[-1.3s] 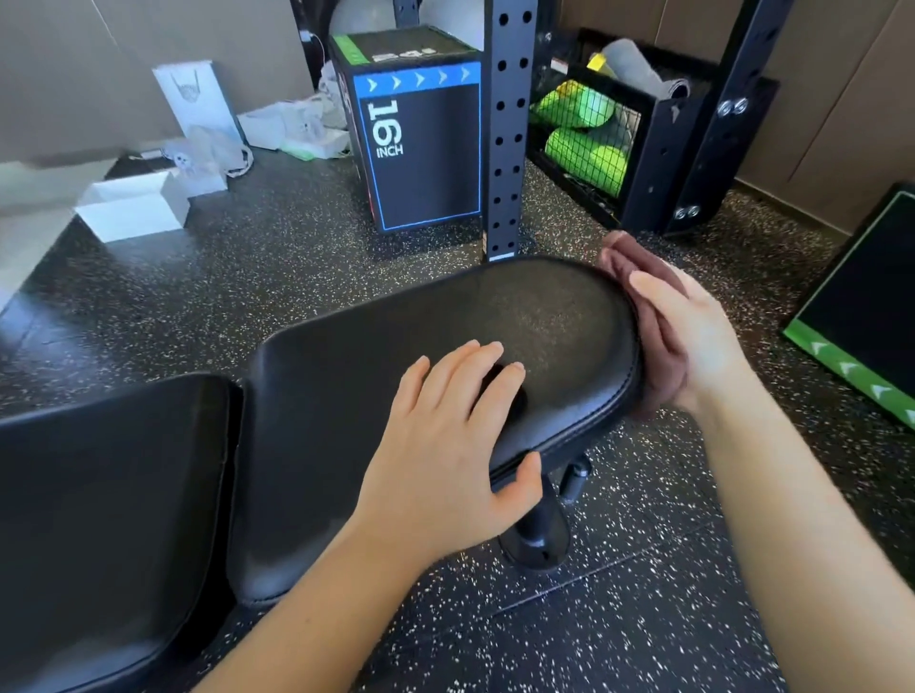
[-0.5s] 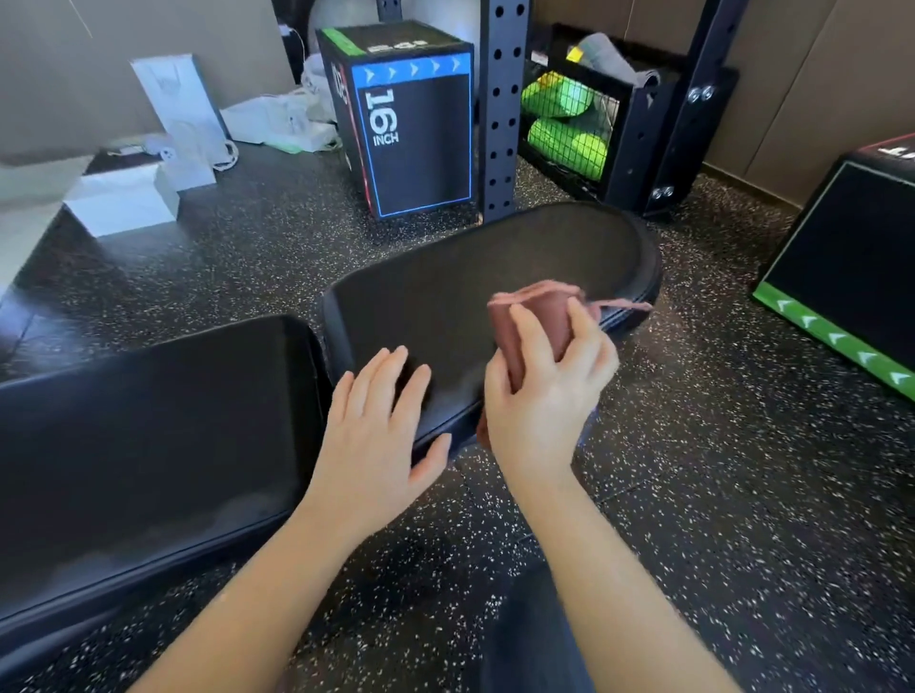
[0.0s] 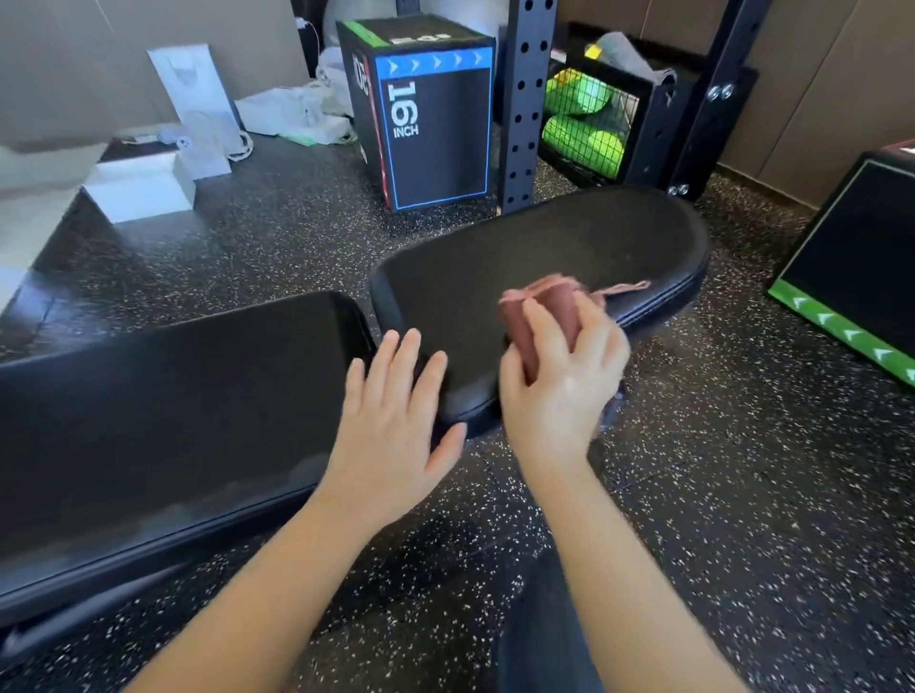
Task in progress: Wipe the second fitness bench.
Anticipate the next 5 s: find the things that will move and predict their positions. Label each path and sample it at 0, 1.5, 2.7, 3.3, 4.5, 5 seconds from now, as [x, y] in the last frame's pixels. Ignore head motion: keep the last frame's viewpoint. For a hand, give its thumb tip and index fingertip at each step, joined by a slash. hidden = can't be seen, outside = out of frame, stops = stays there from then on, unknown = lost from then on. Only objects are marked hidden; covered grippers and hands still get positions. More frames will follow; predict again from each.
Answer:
reddish-brown cleaning cloth: [546, 323] [307, 426] [311, 468] [276, 465] [219, 501] [93, 536]
left hand: [455, 420]/[430, 364] [222, 486]/[224, 425] [235, 496]/[231, 432] [199, 487]/[189, 422] [55, 601]/[42, 537] outside
right hand: [526, 341]/[529, 305] [295, 409]/[305, 383] [294, 556]/[270, 438] [248, 549]/[233, 449] [204, 498]/[207, 453] [62, 553]/[83, 489]

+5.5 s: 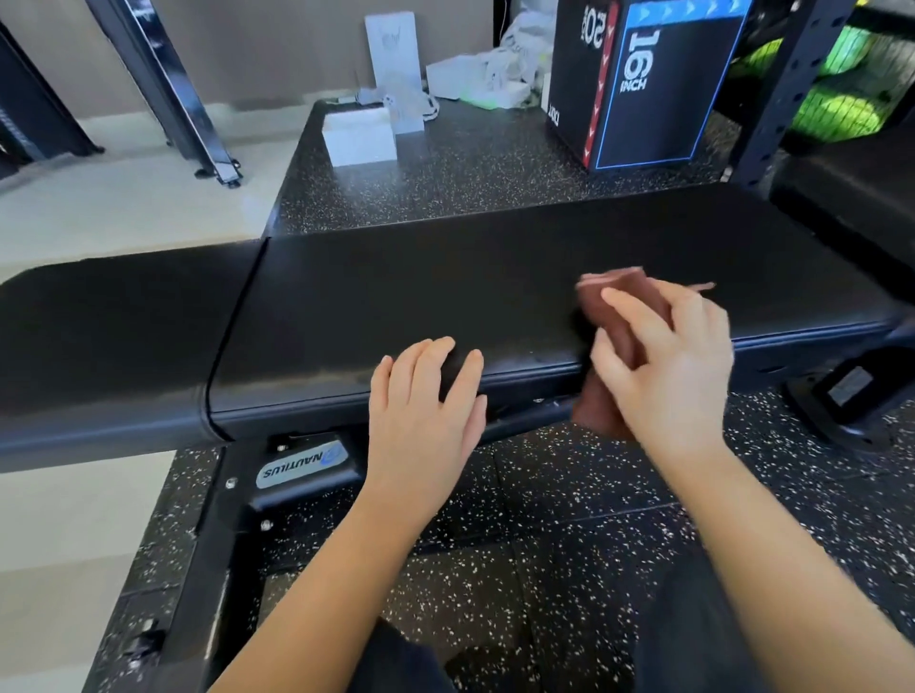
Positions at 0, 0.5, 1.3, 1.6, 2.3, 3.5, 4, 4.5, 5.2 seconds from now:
reddish-brown cleaning cloth: [615, 340] [442, 354] [389, 354] [386, 355] [352, 360] [134, 396] [77, 427] [31, 429] outside
left hand: [470, 385]/[464, 352] [369, 399]/[352, 360] [349, 399]/[350, 361] [351, 402]/[347, 358] [204, 424]/[201, 379] [106, 439]/[129, 394] [28, 447]/[60, 400] outside outside
right hand: [602, 324]/[605, 293] [446, 359]/[440, 320] [379, 373]/[380, 331] [374, 373]/[378, 331] [337, 363]/[351, 331] [83, 441]/[151, 350] [80, 479]/[47, 385] [28, 469]/outside outside

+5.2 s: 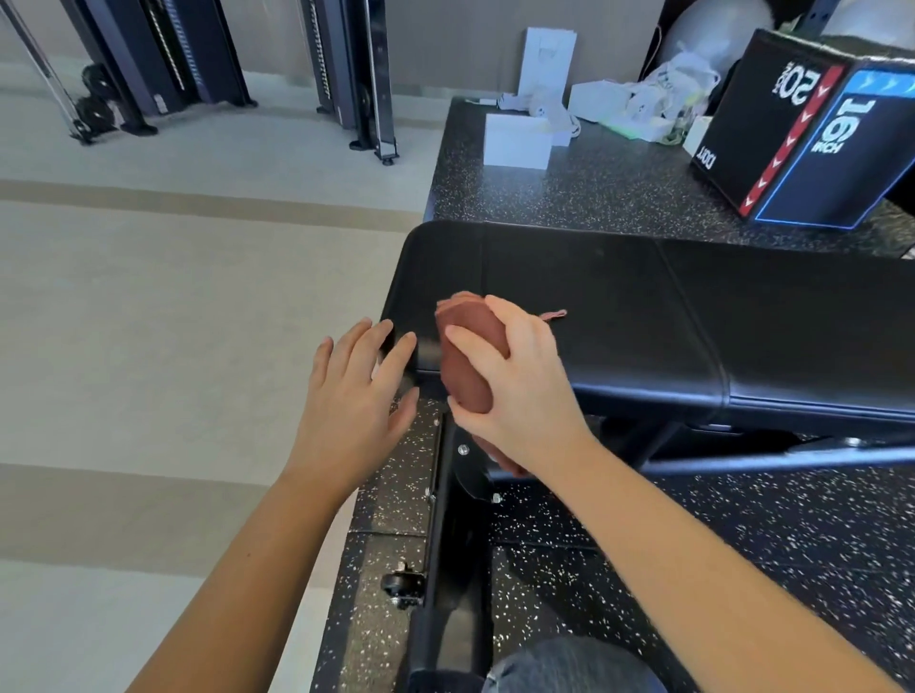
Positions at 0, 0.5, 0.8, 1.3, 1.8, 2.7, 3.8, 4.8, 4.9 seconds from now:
reddish-brown cleaning cloth: [467, 364] [367, 344] [407, 364] [635, 393] [839, 407] outside hidden hidden hidden
left hand: [409, 384]/[402, 341] [336, 403]/[326, 362] [333, 415]/[327, 373] [553, 406]/[549, 370] [775, 401]/[757, 367] outside unknown
right hand: [452, 400]/[455, 331] [355, 388]/[361, 328] [411, 402]/[407, 341] [617, 418]/[614, 356] [815, 423]/[808, 363] outside unknown

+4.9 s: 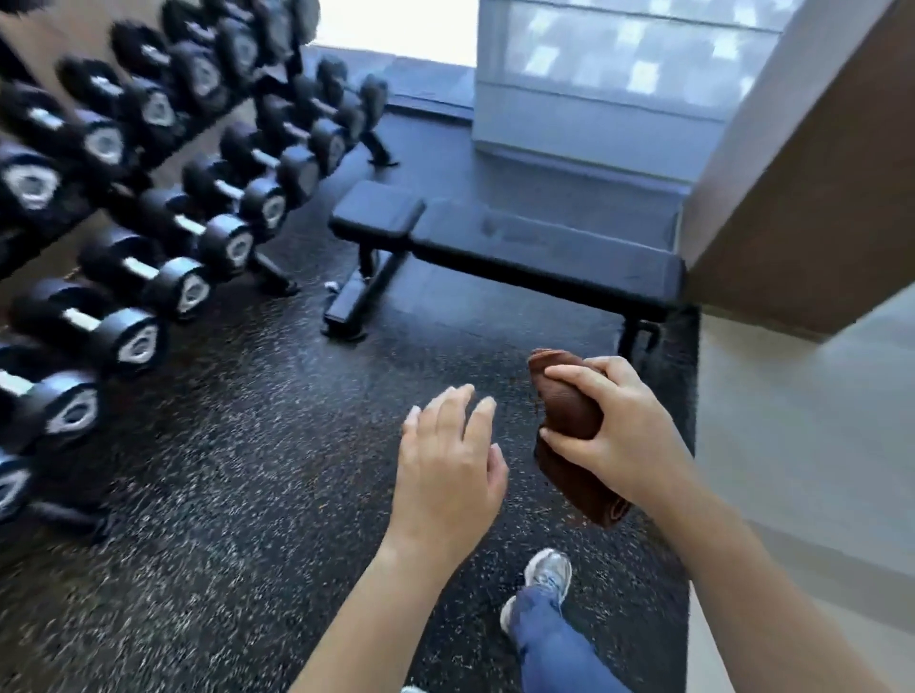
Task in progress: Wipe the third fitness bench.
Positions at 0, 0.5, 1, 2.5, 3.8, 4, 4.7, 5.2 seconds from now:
reddish-brown cleaning cloth: [572, 424] [764, 291] [728, 204] [665, 277] [676, 277] [683, 267] stops
left hand: [492, 444]/[485, 404] [693, 288]/[677, 276] [668, 190]/[664, 191] [642, 281]/[643, 274] stops
right hand: [540, 437]/[544, 372] [734, 294]/[746, 250] [710, 203]/[725, 179] [653, 276]/[671, 256] [671, 279]/[672, 268] [678, 260]/[680, 254] [691, 252]/[686, 252] [689, 252]/[687, 249]

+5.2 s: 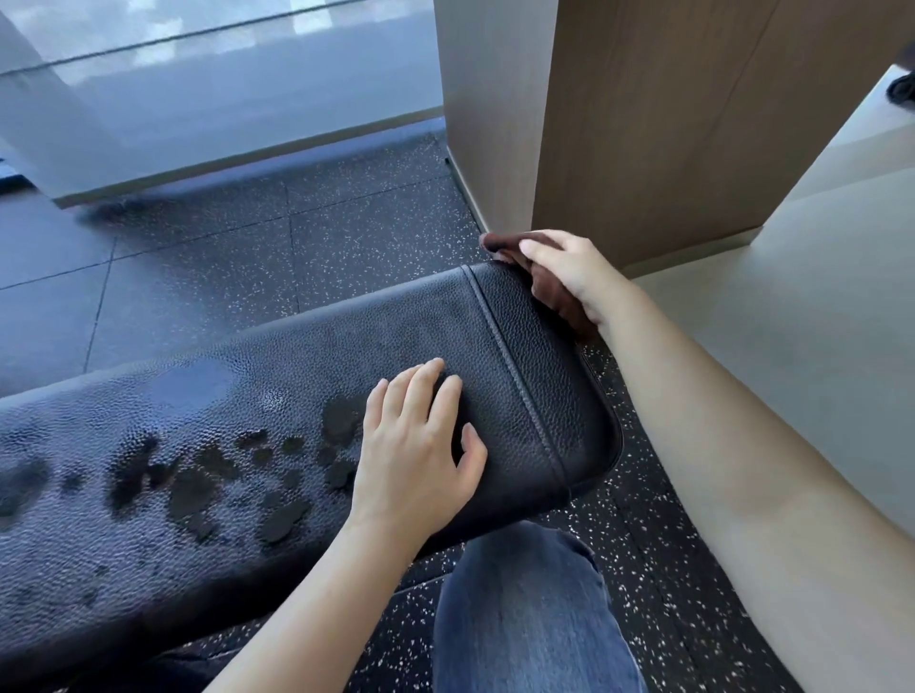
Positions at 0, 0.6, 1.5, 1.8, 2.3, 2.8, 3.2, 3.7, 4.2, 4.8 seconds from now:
reddish-brown cleaning cloth: [540, 280] [615, 439] [445, 292] [479, 373] [454, 372] [400, 373] [347, 347] [344, 314] [359, 366] [395, 445]
left hand: [461, 423]/[445, 387] [465, 422]/[448, 389] [440, 414]/[418, 372] [409, 437]/[381, 396] [393, 445]/[363, 403] [342, 481]/[315, 435] [288, 532]/[260, 477] [294, 526]/[265, 474] stops
right hand: [522, 245]/[511, 239] [608, 436]/[628, 411] [435, 292]/[431, 265] [471, 393]/[471, 357] [449, 407]/[448, 362] [393, 396]/[396, 356] [336, 353]/[347, 316] [331, 303]/[341, 280] [345, 365]/[355, 336] [355, 475]/[373, 390]

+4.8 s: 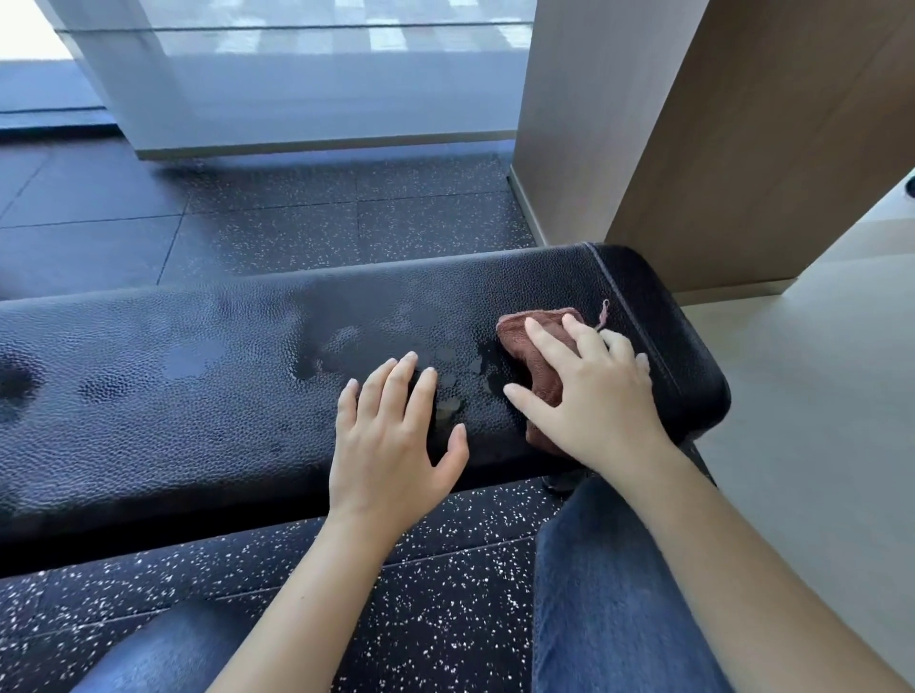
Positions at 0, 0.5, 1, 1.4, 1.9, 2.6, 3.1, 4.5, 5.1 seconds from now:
reddish-brown cleaning cloth: [543, 364] [513, 284] [467, 366] [433, 299] [432, 351] [432, 362] [370, 325] [326, 383] [322, 385]
left hand: [451, 421]/[420, 380] [453, 422]/[419, 377] [431, 437]/[404, 375] [392, 420]/[368, 368] [391, 419]/[365, 367] [371, 427]/[355, 369] [338, 417]/[318, 367] [275, 440]/[271, 381] [277, 437]/[267, 384]
right hand: [507, 384]/[526, 317] [506, 294]/[499, 261] [460, 391]/[464, 353] [428, 300]/[424, 265] [423, 359]/[423, 326] [421, 377]/[421, 338] [361, 332]/[370, 296] [306, 403]/[322, 365] [308, 407]/[327, 368]

